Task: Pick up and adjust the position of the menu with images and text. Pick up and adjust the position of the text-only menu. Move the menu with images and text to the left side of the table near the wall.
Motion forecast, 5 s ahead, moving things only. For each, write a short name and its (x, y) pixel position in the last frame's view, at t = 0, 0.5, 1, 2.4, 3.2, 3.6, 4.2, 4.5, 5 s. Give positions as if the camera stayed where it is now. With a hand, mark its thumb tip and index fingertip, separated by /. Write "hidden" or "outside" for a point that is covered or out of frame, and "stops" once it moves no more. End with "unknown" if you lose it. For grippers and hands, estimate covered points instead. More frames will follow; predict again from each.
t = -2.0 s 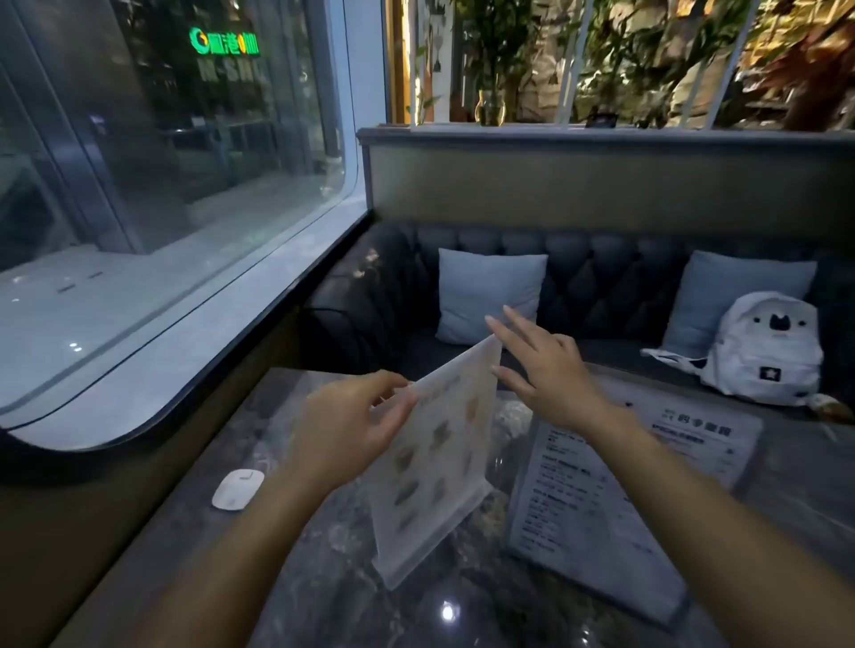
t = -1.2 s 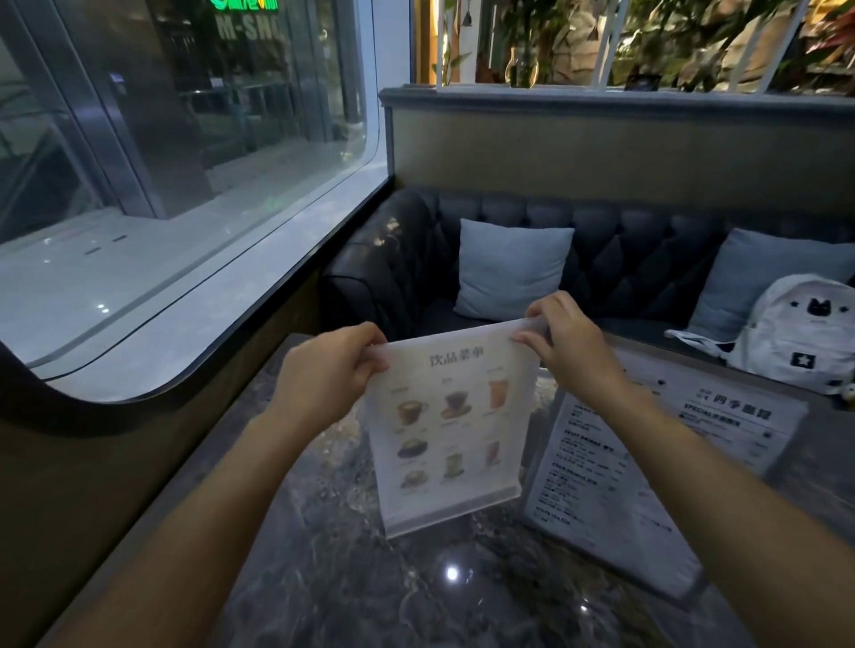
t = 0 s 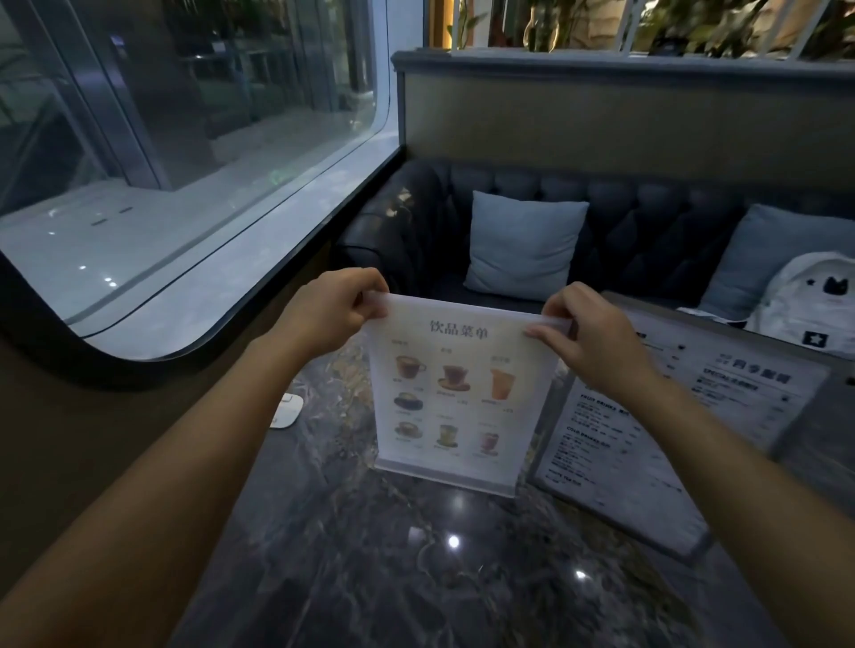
left hand: (384, 307)/(383, 300) (399, 316)/(391, 307) (585, 271)/(568, 256) (598, 307)/(590, 312) (597, 317)/(579, 320) (581, 281)/(569, 282) (418, 320)/(410, 284) (395, 323)/(372, 309) (376, 399)/(375, 392)
right hand: (527, 327)/(547, 320) (530, 335)/(548, 328) (651, 311)/(663, 297) (818, 347)/(811, 346) (809, 339)/(803, 333) (738, 305)/(749, 286) (539, 346)/(552, 346) (537, 346)/(552, 357) (535, 410)/(541, 413)

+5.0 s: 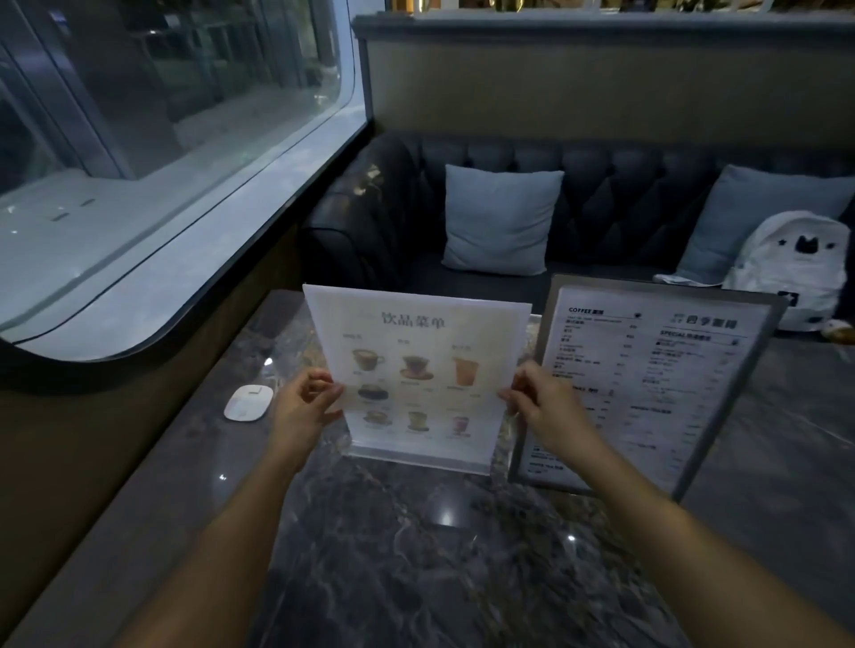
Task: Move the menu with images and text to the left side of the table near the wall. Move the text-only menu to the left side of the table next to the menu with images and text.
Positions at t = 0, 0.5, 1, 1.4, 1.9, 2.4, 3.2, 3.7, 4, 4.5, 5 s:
illustrated drink menu in acrylic stand: (417, 381) (392, 382) (217, 420) (49, 493) outside outside outside outside outside stops
left hand: (340, 386)/(339, 379) (295, 414)/(297, 415) (65, 507)/(55, 515) outside outside outside outside outside outside (200, 467)/(173, 440) (466, 301)/(435, 274)
right hand: (503, 388)/(509, 390) (484, 372)/(487, 378) (310, 385)/(312, 388) (143, 425)/(137, 430) (53, 470)/(43, 475) (29, 501)/(39, 471) (26, 492)/(19, 448) (27, 507)/(26, 441) (81, 507)/(81, 445) (230, 420)/(230, 356) (533, 262)/(545, 192)

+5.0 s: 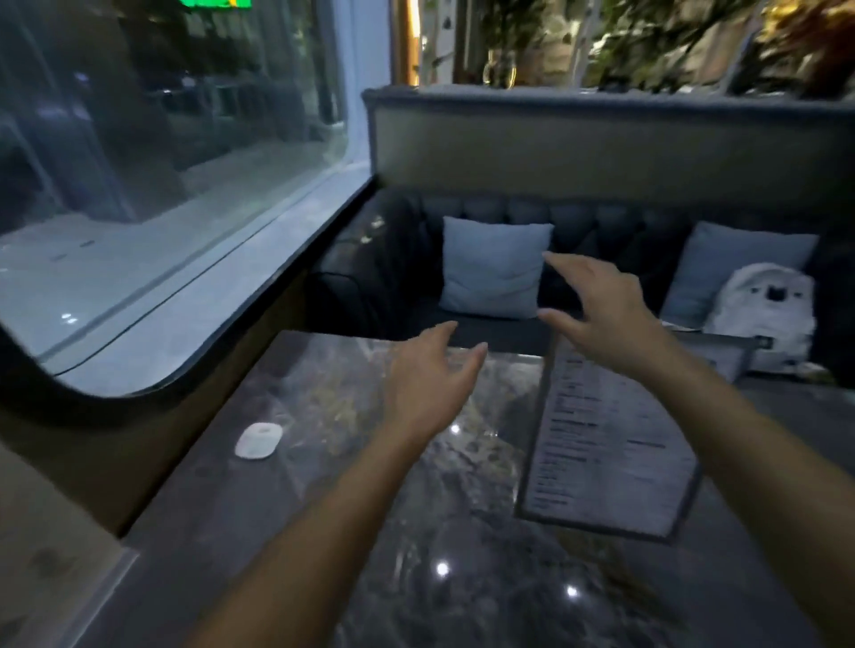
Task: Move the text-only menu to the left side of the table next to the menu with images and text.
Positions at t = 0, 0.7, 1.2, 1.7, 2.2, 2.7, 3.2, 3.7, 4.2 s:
gray-framed text-only menu: (621, 441) (597, 430) (591, 429) (591, 427) (498, 397) (320, 403) (260, 409) stops
left hand: (481, 341)/(450, 317) (559, 355)/(544, 350) (547, 404)/(557, 405) (542, 408)/(555, 411) (427, 399)/(438, 400) (209, 430)/(214, 435) (130, 450)/(132, 446) (129, 453)/(129, 446) (122, 466)/(146, 471)
right hand: (538, 308)/(547, 250) (716, 377)/(739, 345) (698, 414)/(702, 424) (698, 411)/(698, 418) (579, 372)/(576, 377) (368, 358)/(370, 362) (287, 353)/(292, 361) (284, 353)/(288, 358) (310, 385)/(305, 388)

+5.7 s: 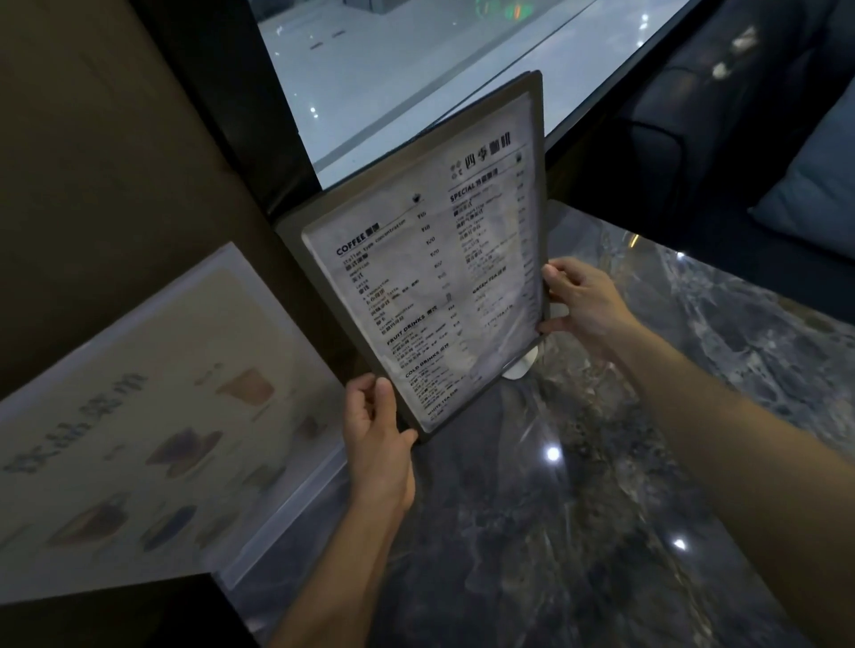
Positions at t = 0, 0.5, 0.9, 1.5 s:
gray-framed text-only menu: (438, 265) (422, 259) stops
left hand: (386, 376)/(398, 372) (389, 377)/(399, 371) (395, 381)/(399, 369) (400, 388)/(402, 377)
right hand: (542, 266)/(529, 276) (524, 258)/(512, 267) (525, 267)/(513, 270) (532, 281)/(526, 276)

